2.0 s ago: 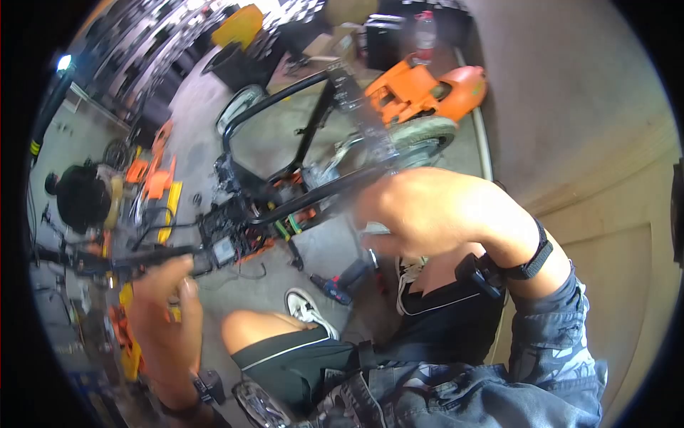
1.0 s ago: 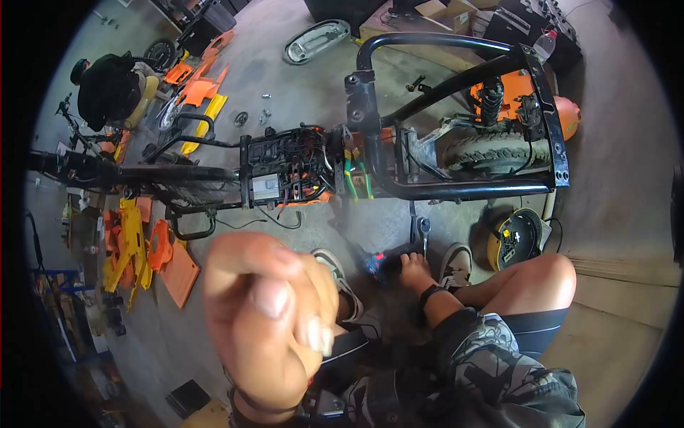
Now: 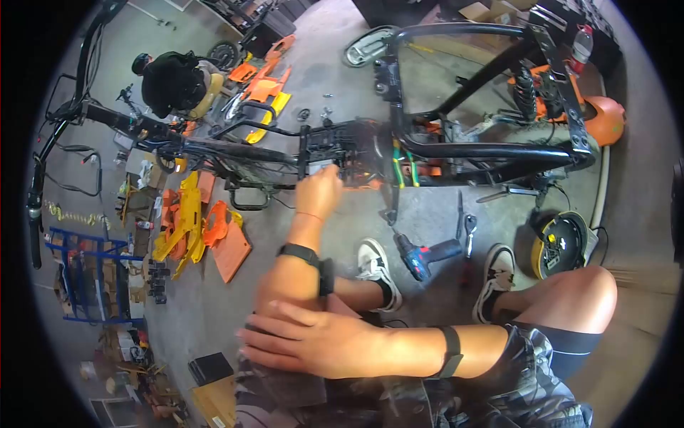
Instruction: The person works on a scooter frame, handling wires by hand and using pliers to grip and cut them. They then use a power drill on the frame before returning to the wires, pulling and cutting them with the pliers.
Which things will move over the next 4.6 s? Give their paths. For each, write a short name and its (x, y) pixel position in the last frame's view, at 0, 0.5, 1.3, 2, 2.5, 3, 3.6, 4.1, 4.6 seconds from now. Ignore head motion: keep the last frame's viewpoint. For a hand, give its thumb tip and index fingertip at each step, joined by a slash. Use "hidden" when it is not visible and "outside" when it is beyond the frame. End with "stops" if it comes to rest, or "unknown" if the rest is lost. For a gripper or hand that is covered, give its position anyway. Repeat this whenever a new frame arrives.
green and yellow pliers: (403, 160) (403, 160) (403, 160) (403, 160) (403, 160) (403, 160) (403, 160) (401, 157) (392, 191)
left hand: (336, 180)/(331, 178) (213, 151)/(216, 150) (218, 179)/(226, 178) (106, 135)/(112, 124) (79, 142)/(74, 145) (107, 156)/(111, 143) (321, 153)/(324, 146) (338, 192)/(340, 186) (316, 178)/(318, 173)
right hand: (298, 359)/(250, 345) (293, 416)/(261, 411) outside (292, 425)/(258, 427) (307, 393)/(276, 384) (335, 330)/(328, 344) (402, 207)/(406, 205) (397, 187)/(406, 173) (385, 217)/(385, 210)

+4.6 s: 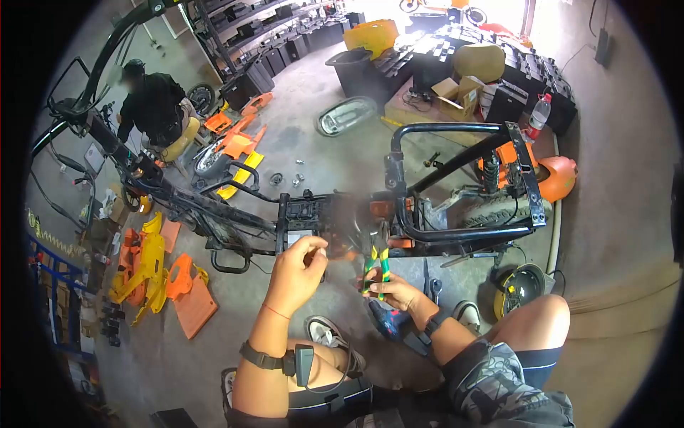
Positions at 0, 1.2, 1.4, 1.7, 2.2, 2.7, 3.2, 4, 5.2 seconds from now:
green and yellow pliers: (377, 263) (384, 274) (384, 276) (383, 274) (386, 276) (381, 274) (383, 271) (383, 271) (377, 266)
left hand: (323, 253)/(324, 249) (365, 275)/(366, 261) (375, 279)/(376, 266) (376, 281)/(379, 267) (376, 282)/(380, 264) (381, 288)/(384, 273) (382, 291)/(383, 276) (372, 298)/(374, 282) (384, 299)/(366, 263)
right hand: (371, 286)/(370, 279) (381, 283)/(375, 277) (379, 281)/(373, 277) (378, 276)/(372, 276) (382, 276)/(375, 272) (380, 279)/(372, 279) (379, 277)/(370, 275) (381, 273)/(376, 277) (387, 257)/(369, 262)

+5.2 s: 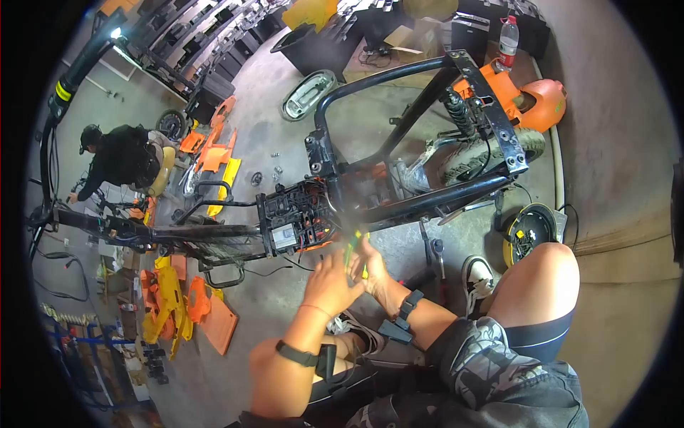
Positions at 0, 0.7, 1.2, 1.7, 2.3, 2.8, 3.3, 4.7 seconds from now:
left hand: (364, 284)/(338, 249) (357, 264)/(330, 244) (364, 256)/(366, 260) (361, 263)/(355, 262) (364, 254)/(360, 262) (367, 262)/(363, 269) (342, 253)/(333, 243) (360, 264)/(358, 264)
right hand: (366, 234)/(348, 244) (361, 237)/(348, 245) (381, 244)/(358, 256) (383, 264)/(378, 276) (388, 274)/(392, 281) (394, 281)/(397, 283) (402, 287)/(406, 287) (409, 288)/(411, 287)

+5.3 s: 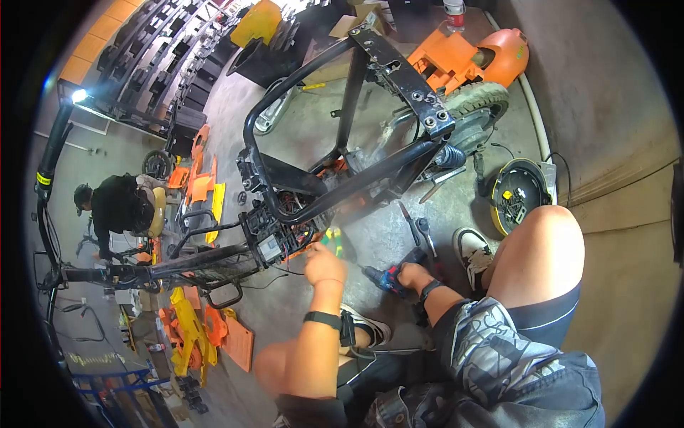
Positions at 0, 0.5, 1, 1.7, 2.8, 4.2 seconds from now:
left hand: (334, 258)/(321, 250) (329, 259)/(314, 249) (336, 258)/(321, 250) (340, 258)/(337, 265) (337, 265)/(315, 256) (346, 254)/(331, 254)
right hand: (401, 274)/(404, 272) (401, 275)/(404, 272) (401, 275)/(402, 271) (402, 276)/(405, 272) (401, 274)/(406, 272) (385, 260)/(388, 259)

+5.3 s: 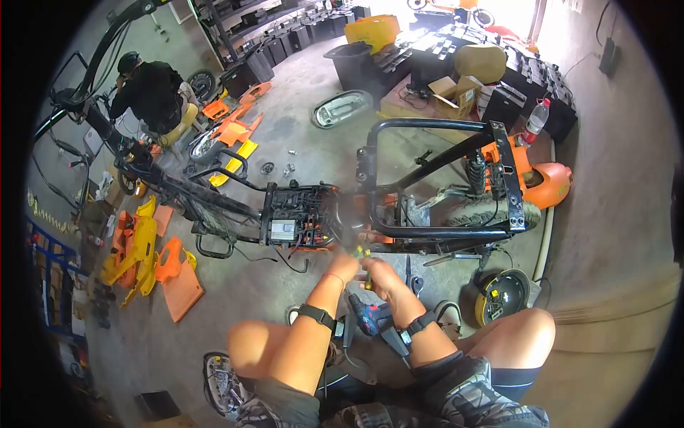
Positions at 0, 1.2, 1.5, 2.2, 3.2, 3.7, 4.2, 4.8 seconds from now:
green and yellow pliers: (362, 258) (368, 256) (367, 255) (370, 257) (374, 261) (380, 273) (374, 268) (376, 277)
left hand: (357, 258)/(361, 260) (319, 210)/(316, 201) (313, 214)/(308, 209) (312, 226)/(308, 220) (327, 229)/(322, 225) (331, 233)/(327, 227) (325, 235)/(322, 230) (324, 238)/(321, 232)
right hand: (362, 259)/(355, 260) (362, 274)/(385, 257) (369, 276)/(381, 247) (376, 275)/(382, 252) (380, 275)/(380, 245) (363, 265)/(371, 262) (377, 276)/(380, 249) (366, 272)/(368, 266)

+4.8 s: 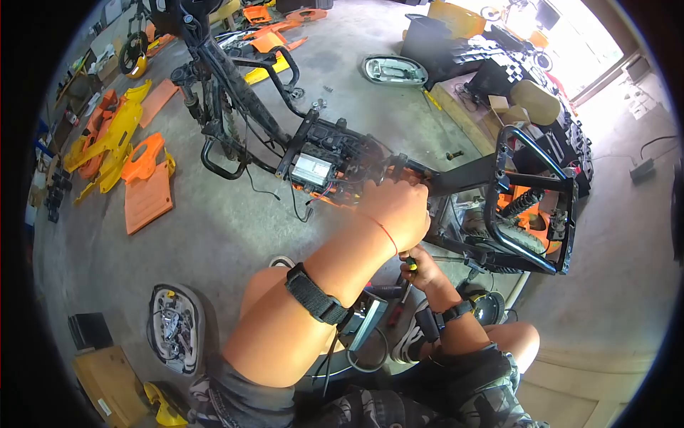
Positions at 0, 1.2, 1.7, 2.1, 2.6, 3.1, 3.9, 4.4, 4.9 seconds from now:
green and yellow pliers: (409, 261) (401, 245) (407, 240) (398, 248) (388, 288) (395, 286) (395, 286) (395, 281) (390, 276)
left hand: (419, 212)/(412, 202) (413, 213)/(407, 194) (422, 215)/(417, 196) (411, 212)/(408, 203) (407, 221)/(413, 214) (408, 217)/(409, 206) (395, 211)/(387, 204) (399, 197)/(388, 194) (399, 193)/(394, 183)
right hand: (403, 253)/(401, 246) (392, 269)/(413, 243) (404, 266)/(418, 238) (389, 277)/(411, 252) (394, 303)/(396, 285) (399, 303)/(403, 291) (399, 302)/(402, 292) (392, 285)/(384, 287) (395, 285)/(376, 269)

